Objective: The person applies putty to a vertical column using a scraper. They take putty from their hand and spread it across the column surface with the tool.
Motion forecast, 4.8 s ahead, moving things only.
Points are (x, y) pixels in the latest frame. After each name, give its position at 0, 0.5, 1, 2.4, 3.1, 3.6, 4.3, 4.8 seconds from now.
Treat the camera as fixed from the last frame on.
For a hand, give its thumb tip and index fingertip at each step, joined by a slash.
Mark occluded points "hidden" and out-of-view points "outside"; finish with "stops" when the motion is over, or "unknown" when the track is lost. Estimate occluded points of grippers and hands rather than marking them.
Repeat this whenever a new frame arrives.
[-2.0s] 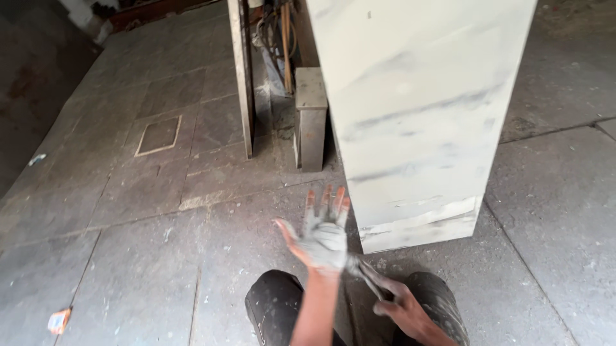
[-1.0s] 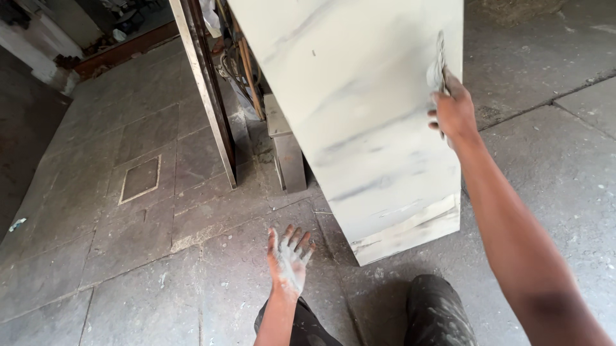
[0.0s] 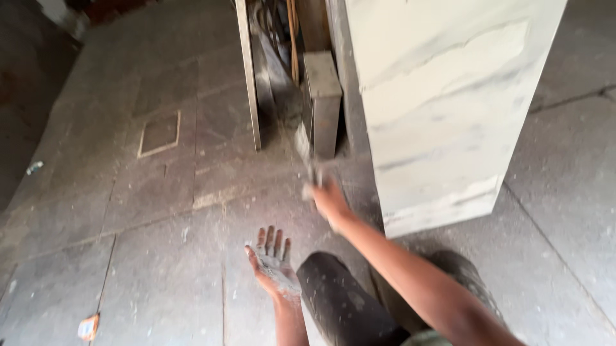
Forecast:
putty-coated scraper: (306, 154) (339, 226) (522, 28) (320, 288) (375, 228) (555, 16) (289, 195) (372, 297)
left hand: (246, 249)/(262, 226) (283, 214)/(289, 171) (242, 209)/(272, 172) (272, 223)/(311, 208) (230, 217)/(271, 171) (219, 252)/(257, 213) (214, 283)/(240, 240) (332, 226)/(356, 223)
right hand: (304, 185)/(310, 164) (358, 258)/(348, 243) (515, 56)/(517, 34) (360, 308)/(327, 282) (396, 264)/(378, 226) (535, 46)/(533, 31) (304, 220)/(297, 199) (407, 313)/(378, 286)

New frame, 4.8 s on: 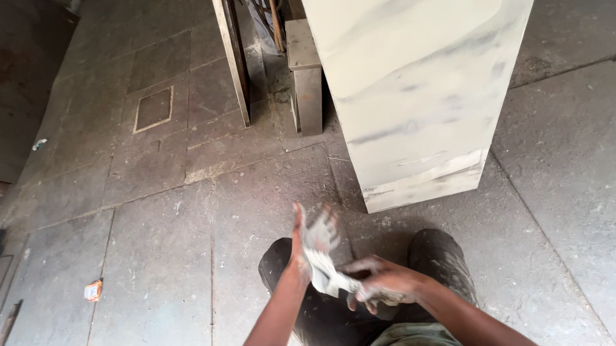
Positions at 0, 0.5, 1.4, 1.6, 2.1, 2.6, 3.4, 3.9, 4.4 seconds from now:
putty-coated scraper: (329, 276) (324, 243) (366, 133) (355, 91) (352, 84) (351, 239) (470, 70) (352, 117) (389, 165)
left hand: (294, 209)/(324, 206) (268, 233)/(270, 186) (221, 244)/(251, 206) (215, 250)/(244, 214) (219, 255)/(247, 221) (319, 221)/(345, 224) (234, 226)/(266, 207) (185, 295)/(218, 265) (175, 300)/(206, 270)
right hand: (359, 290)/(338, 266) (337, 273)/(328, 224) (370, 162)/(361, 128) (356, 134)/(349, 94) (358, 130)/(348, 88) (370, 264)/(357, 241) (437, 101)/(473, 82) (315, 139)/(359, 126) (380, 184)/(387, 155)

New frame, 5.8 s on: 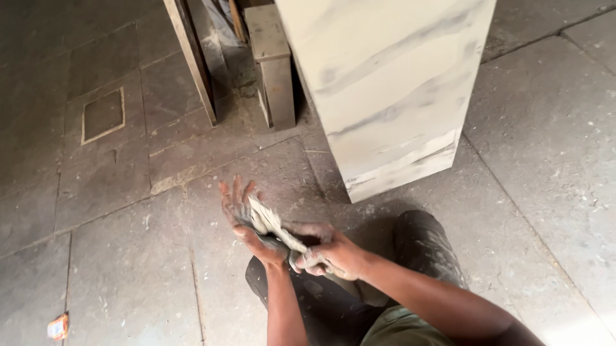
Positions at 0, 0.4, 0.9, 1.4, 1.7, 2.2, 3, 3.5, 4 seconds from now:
putty-coated scraper: (270, 222) (337, 204) (479, 10) (478, 68) (477, 94) (402, 237) (447, 131) (368, 165) (280, 189)
left hand: (238, 235)/(222, 194) (181, 252)/(213, 193) (178, 302)/(194, 266) (198, 287)/(197, 272) (205, 285)/(231, 244) (386, 194)/(397, 215) (271, 178)/(286, 165) (260, 200)/(273, 182) (248, 208)/(242, 196)
right hand: (303, 262)/(281, 227) (347, 231)/(337, 206) (485, 63)/(489, 20) unknown

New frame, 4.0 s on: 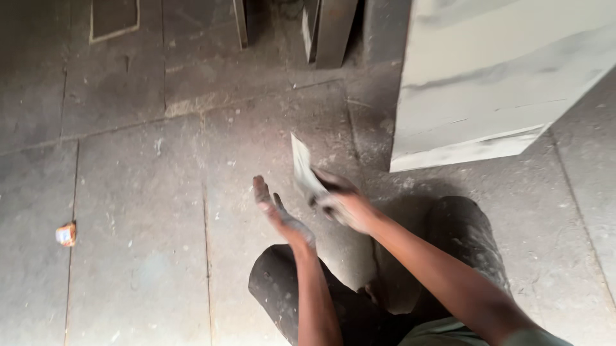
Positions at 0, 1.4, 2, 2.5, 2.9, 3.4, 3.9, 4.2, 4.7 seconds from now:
putty-coated scraper: (305, 173) (463, 114) (347, 206) (407, 181) (354, 218) (384, 180) (355, 105) (384, 242) (413, 267)
left hand: (267, 205)/(258, 179) (274, 200)/(304, 166) (313, 189)/(331, 176) (348, 195)/(335, 149) (299, 202)/(299, 159) (231, 244)/(256, 197) (238, 237)/(270, 179) (240, 255)/(281, 199) (401, 219)/(408, 216)
right hand: (324, 200)/(321, 168) (448, 141)/(459, 121) (377, 228)/(357, 205) (430, 227)/(405, 192) (369, 251)/(356, 215) (393, 214)/(378, 196) (380, 143)/(349, 138) (427, 265)/(405, 257) (446, 304)/(415, 267)

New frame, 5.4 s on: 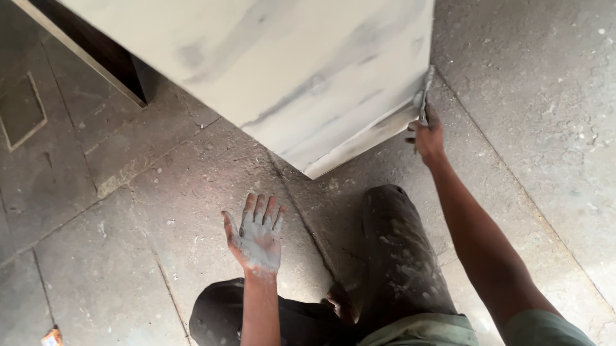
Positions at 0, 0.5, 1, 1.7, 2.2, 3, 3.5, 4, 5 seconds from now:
putty-coated scraper: (425, 96) (347, 137) (253, 178) (295, 234) (432, 74) (260, 195) (297, 252) (271, 235) (345, 241)
left hand: (221, 215)/(252, 194) (187, 235)/(223, 202) (163, 260)/(187, 224) (194, 243)/(220, 196) (177, 244)/(212, 200) (165, 245)/(192, 211) (213, 221)/(247, 183) (221, 247)/(219, 191) (249, 195)/(294, 178)
right hand: (416, 126)/(429, 101) (326, 159)/(354, 135) (261, 192)/(273, 170) (319, 255)/(307, 227) (421, 100)/(425, 81) (277, 215)/(272, 194) (322, 272)/(300, 257) (289, 276)/(275, 243) (370, 271)/(356, 230)

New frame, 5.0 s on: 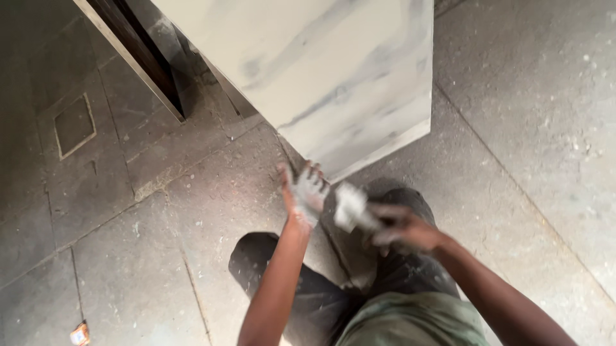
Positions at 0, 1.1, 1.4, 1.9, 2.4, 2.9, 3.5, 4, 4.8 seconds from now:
putty-coated scraper: (354, 210) (321, 121) (276, 175) (307, 215) (437, 57) (399, 79) (254, 190) (298, 235) (391, 162)
left hand: (277, 166)/(313, 163) (227, 217)/(249, 193) (217, 217)/(223, 199) (243, 215)/(251, 178) (219, 217)/(249, 189) (214, 221)/(243, 191) (208, 213)/(223, 189) (234, 212)/(245, 182) (211, 233)/(241, 198)
right hand: (375, 232)/(364, 203) (291, 144)/(329, 136) (276, 201)/(283, 171) (323, 242)/(314, 223) (429, 92)/(437, 66) (396, 104)/(399, 88) (272, 213)/(265, 188) (320, 249)/(307, 226) (390, 163)/(388, 171)

